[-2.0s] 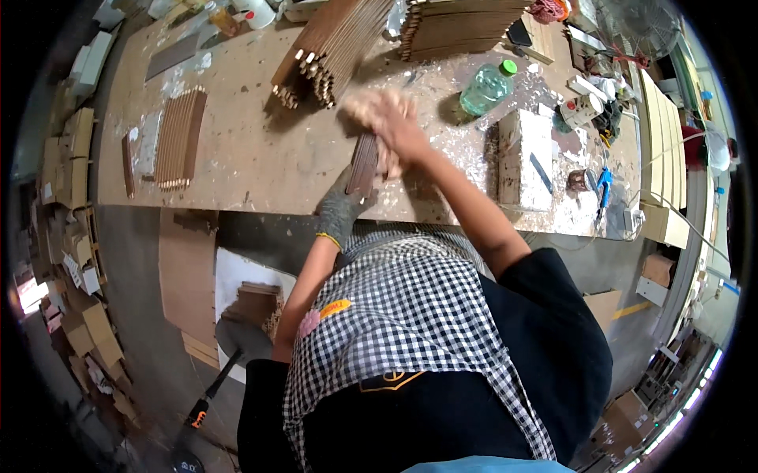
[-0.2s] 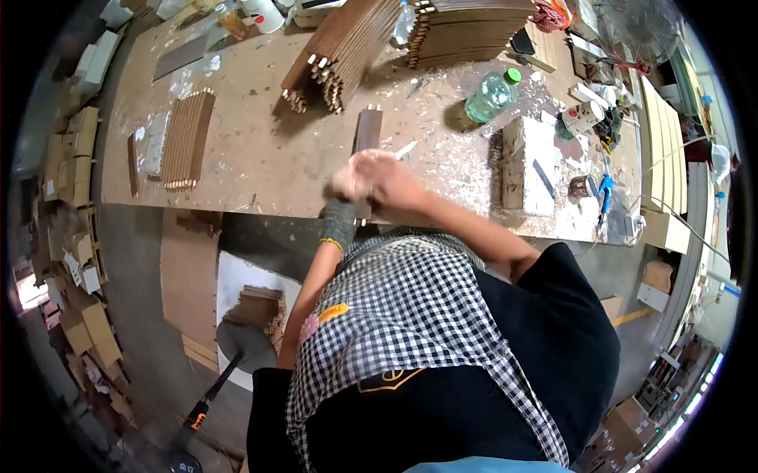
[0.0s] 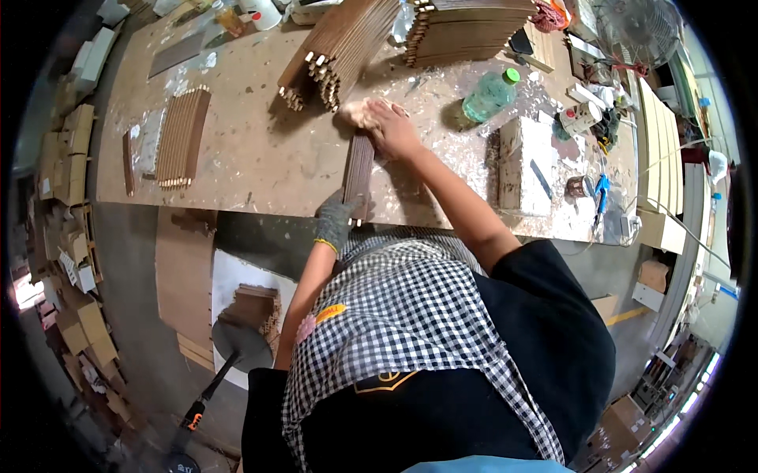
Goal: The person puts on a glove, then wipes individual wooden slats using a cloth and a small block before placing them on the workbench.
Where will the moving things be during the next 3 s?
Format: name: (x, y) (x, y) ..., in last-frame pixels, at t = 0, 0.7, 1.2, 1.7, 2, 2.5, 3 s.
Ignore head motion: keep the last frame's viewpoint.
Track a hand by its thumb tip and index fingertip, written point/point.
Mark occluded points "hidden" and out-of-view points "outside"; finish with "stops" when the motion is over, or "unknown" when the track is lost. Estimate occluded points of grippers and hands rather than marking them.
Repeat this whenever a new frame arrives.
beige wiping cloth: (362, 114) (379, 82) (483, 63) (487, 126) (500, 63) (489, 52) (380, 111)
clear bottle with green cap: (489, 96) (489, 96) (489, 96) (503, 84) (459, 101) (483, 102) (483, 102)
brown wooden slats with dowels: (358, 171) (354, 173) (357, 168) (351, 166) (352, 156) (359, 150) (373, 163)
left hand: (357, 193)/(361, 191) (336, 185)/(352, 194) (336, 185)/(352, 198) (331, 185)/(344, 196) (326, 184)/(339, 192) (333, 175)/(346, 179) (351, 182)/(360, 172)
right hand: (370, 135)/(360, 115) (394, 98)/(391, 82) (486, 82)/(495, 66) (527, 97)/(511, 87) (495, 86)/(504, 74) (489, 71)/(504, 56) (384, 137)/(380, 114)

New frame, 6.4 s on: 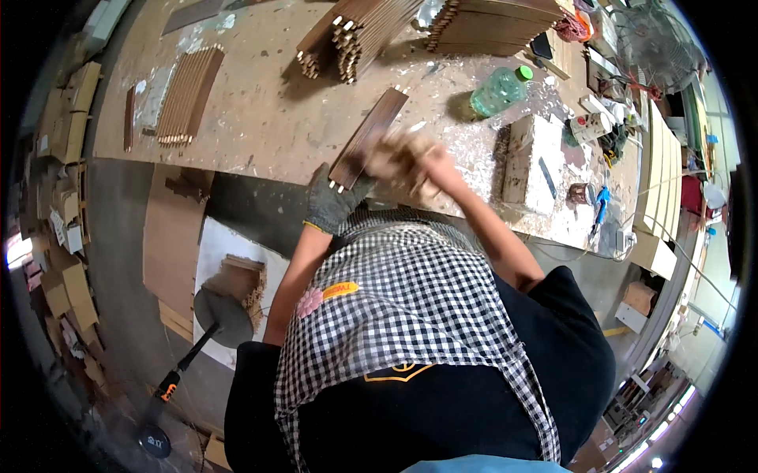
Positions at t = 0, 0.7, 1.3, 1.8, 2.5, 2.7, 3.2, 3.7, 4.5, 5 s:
beige wiping cloth: (397, 160) (344, 178) (341, 190) (405, 65) (407, 70) stops
small gray-white block: (557, 108) (557, 108) (557, 108) (568, 124) (578, 140) (579, 143) (479, 144) (459, 111) (451, 116) (412, 132)
brown wooden slats with dowels: (368, 137) (370, 128) (367, 132) (360, 158) (395, 146) (403, 141) (392, 135) (397, 135) (390, 138) (388, 140)
left hand: (338, 169)/(362, 163) (378, 187)/(371, 157) (352, 160)/(368, 152) (345, 191)/(350, 192) (354, 176)/(352, 168) (358, 173)/(359, 153) (353, 162)/(346, 147) (353, 153)/(350, 143) (356, 157)/(353, 143) (359, 160)/(357, 144)
right hand: (413, 153)/(407, 153) (387, 179)/(371, 157) (365, 183)/(350, 172) (406, 92)/(416, 73) (542, 143)/(549, 136) (565, 138)/(573, 137) (461, 150)/(461, 137) (453, 119)/(459, 106) (443, 125)/(447, 108) (415, 139)/(411, 124)

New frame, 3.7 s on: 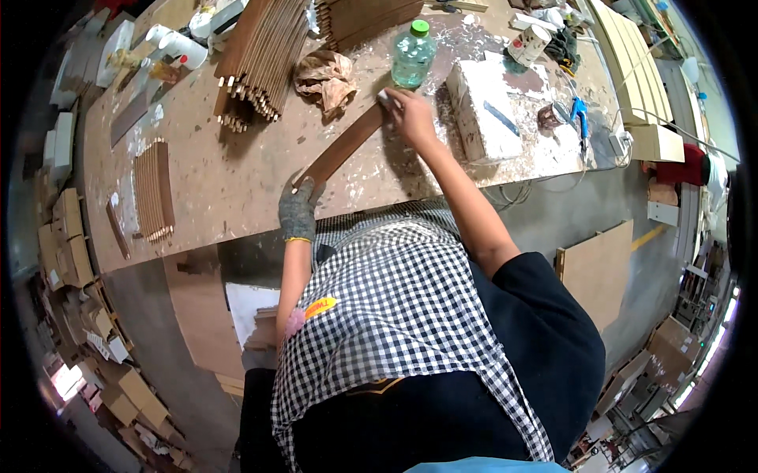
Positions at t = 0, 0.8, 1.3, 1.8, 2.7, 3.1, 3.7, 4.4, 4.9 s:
small gray-white block: (385, 99) (374, 110) (343, 142) (373, 146) (326, 204) (328, 198) (394, 122) (492, 73) hidden
brown wooden slats with dowels: (343, 145) (340, 151) (339, 153) (350, 157) (355, 154) (355, 151) (348, 153) (342, 156) (345, 161)
left hand: (310, 180)/(305, 171) (315, 182)/(309, 170) (320, 183)/(313, 169) (318, 194)/(307, 175) (317, 190)/(314, 172) (318, 191)/(314, 172) (318, 191)/(312, 174) (297, 185)/(304, 176) (324, 175)/(346, 174)
right hand: (389, 108)/(389, 92) (378, 119)/(375, 101) (357, 144)/(347, 132) (384, 155)/(385, 134) (354, 202)/(332, 193) (353, 202)/(331, 192) (404, 131)/(402, 113) (481, 81)/(496, 74) (339, 102)/(337, 88)

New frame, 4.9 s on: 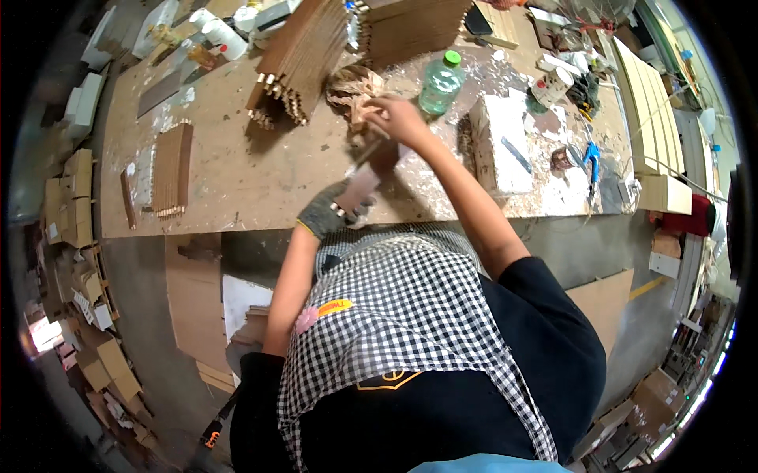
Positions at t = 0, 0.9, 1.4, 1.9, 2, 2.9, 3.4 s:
beige wiping cloth: (353, 93) (445, 137) (394, 196) (373, 185) (376, 186) (374, 183) (388, 175)
brown wooden slats with dowels: (367, 175) (245, 166) (275, 61) (271, 69) stops
left hand: (347, 185)/(367, 188) (243, 224)/(246, 207) (280, 95)/(262, 73) (214, 155)/(189, 152) (200, 180)/(178, 176) (195, 181)/(174, 181) (200, 181)/(174, 181)
right hand: (372, 118)/(372, 105) (462, 97)/(447, 115) (407, 168)/(403, 178) (392, 195)/(389, 179) (388, 204)/(387, 181) (377, 201)/(387, 153) (393, 188)/(395, 149)

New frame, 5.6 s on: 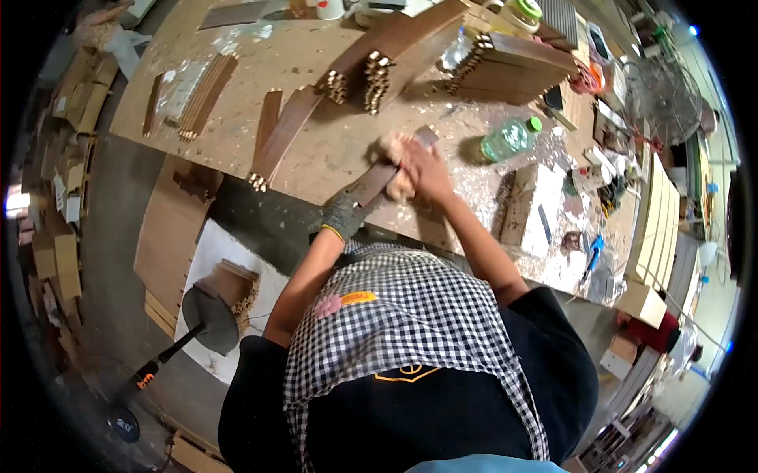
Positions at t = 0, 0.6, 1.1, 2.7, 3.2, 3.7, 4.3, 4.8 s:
beige wiping cloth: (397, 163) (426, 142) (443, 119) (414, 127) (426, 126) (425, 164) (426, 109) (394, 121)
brown wooden slats with dowels: (379, 177) (393, 175) (392, 170) (389, 169) (392, 167) (397, 177) (391, 178) (383, 174)
left hand: (372, 194)/(377, 181) (359, 180)/(370, 182) (382, 208)/(378, 189) (371, 197)/(375, 185) (380, 198)/(379, 182) (383, 201)/(390, 194) (372, 190)/(387, 201) (368, 187)/(391, 199)
right hand: (406, 166)/(406, 144) (413, 155)/(419, 139) (446, 119)/(448, 119) (415, 141)/(422, 120) (419, 141)/(427, 121) (425, 184)/(421, 172) (434, 108)/(437, 114) (397, 112)/(399, 119)

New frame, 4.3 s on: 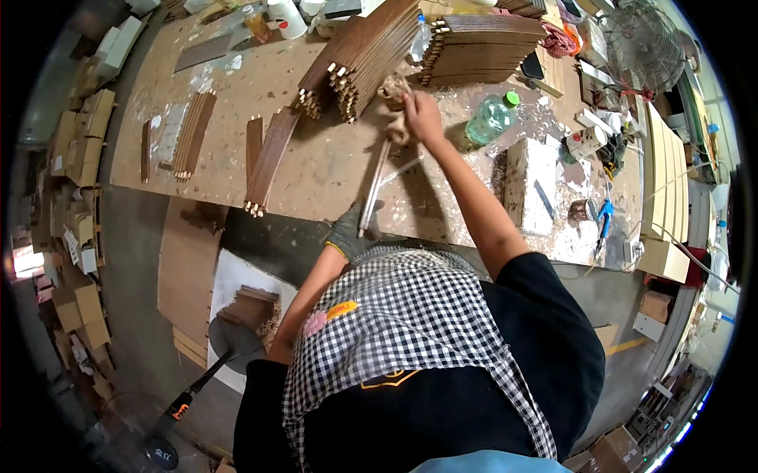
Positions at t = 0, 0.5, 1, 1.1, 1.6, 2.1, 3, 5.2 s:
beige wiping cloth: (396, 106) (367, 126) (364, 201) (398, 160) (433, 188) (431, 200) (496, 85) (388, 170)
clear bottle with green cap: (491, 118) (491, 118) (491, 118) (491, 118) (491, 118) (491, 118) (488, 125) (476, 120)
brown wooden slats with dowels: (375, 183) (366, 182) (394, 189) (384, 204) (298, 62) (339, 44) (341, 40) hidden
brown wooden slats with dowels: (271, 157) (271, 157) (271, 157) (271, 157) (271, 157) (271, 157) (271, 157) (400, 146)
left hand: (361, 198)/(379, 206) (354, 197)/(380, 203) (368, 242)/(375, 224) (355, 256)/(369, 242) (298, 107)/(275, 83) (315, 83)/(295, 62) (330, 76)/(319, 59) (375, 206)/(377, 194)
right hand: (403, 104)/(408, 109) (367, 117)/(373, 122) (370, 192)/(377, 190) (410, 153)/(410, 156) (450, 185)/(449, 204) (454, 195)/(450, 216) (508, 102)/(512, 88) (391, 180)/(403, 153)

